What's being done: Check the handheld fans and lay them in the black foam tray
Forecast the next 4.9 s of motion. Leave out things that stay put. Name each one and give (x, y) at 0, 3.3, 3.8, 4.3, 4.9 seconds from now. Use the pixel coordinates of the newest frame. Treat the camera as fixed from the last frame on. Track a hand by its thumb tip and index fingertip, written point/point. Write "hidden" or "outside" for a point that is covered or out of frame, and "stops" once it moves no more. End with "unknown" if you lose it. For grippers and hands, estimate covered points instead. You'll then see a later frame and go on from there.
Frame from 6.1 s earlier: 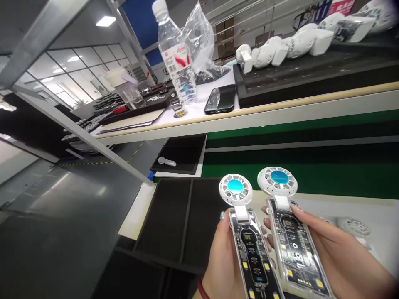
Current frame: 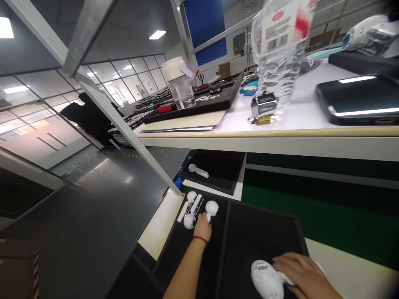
white handheld fan: (281, 278) (211, 217) stops

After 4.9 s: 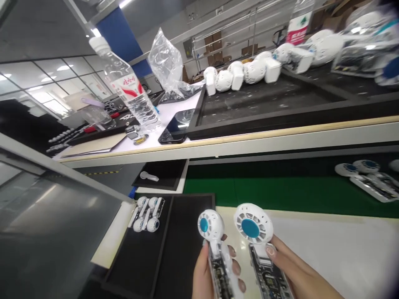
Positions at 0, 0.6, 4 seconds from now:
white handheld fan: (217, 253) (163, 211) (159, 215)
white handheld fan: (263, 253) (179, 229) (170, 215)
left hand: (210, 241)/(226, 239) (169, 218)/(167, 211) (206, 251)/(234, 275)
right hand: (262, 239)/(250, 233) (186, 220)/(192, 221) unknown

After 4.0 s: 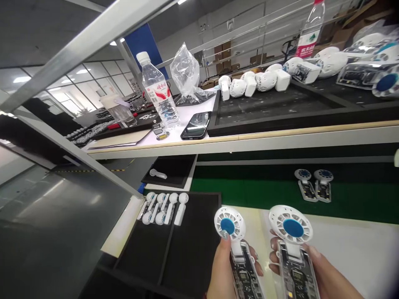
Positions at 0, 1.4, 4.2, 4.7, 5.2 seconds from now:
white handheld fan: (239, 256) (206, 242) (189, 212) stops
white handheld fan: hidden (233, 241) (197, 205) stops
white handheld fan: (305, 184) (305, 184) (195, 232) (193, 236) (195, 226)
white handheld fan: (323, 184) (323, 184) hidden (234, 244) (228, 239)
left hand: (223, 229)/(247, 250) (209, 241)/(208, 225) (187, 219)/(211, 228) (186, 222)/(208, 227) (195, 220)/(207, 220)

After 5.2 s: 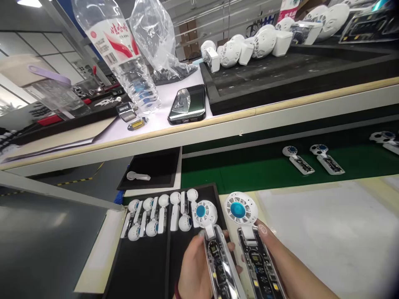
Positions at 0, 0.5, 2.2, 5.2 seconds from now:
white handheld fan: (215, 249) (221, 232) (205, 215) (202, 213)
white handheld fan: (252, 245) (257, 235) (218, 211) (212, 206)
soccer-pattern handheld fan: (327, 159) (327, 159) (327, 159) outside
left hand: (204, 232)/(219, 227) (211, 223)/(209, 203) (207, 191)/(204, 189) outside
right hand: (252, 218)/(231, 219) (256, 200)/(236, 201) (216, 209)/(218, 202) outside

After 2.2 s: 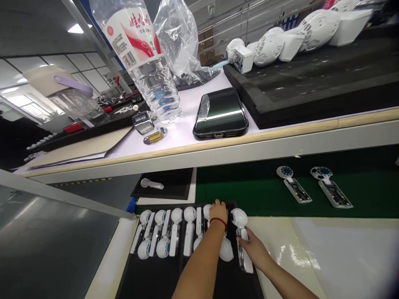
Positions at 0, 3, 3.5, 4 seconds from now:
white handheld fan: (243, 239) (233, 230) stops
white handheld fan: (294, 184) hidden outside outside
soccer-pattern handheld fan: (331, 187) outside outside hidden

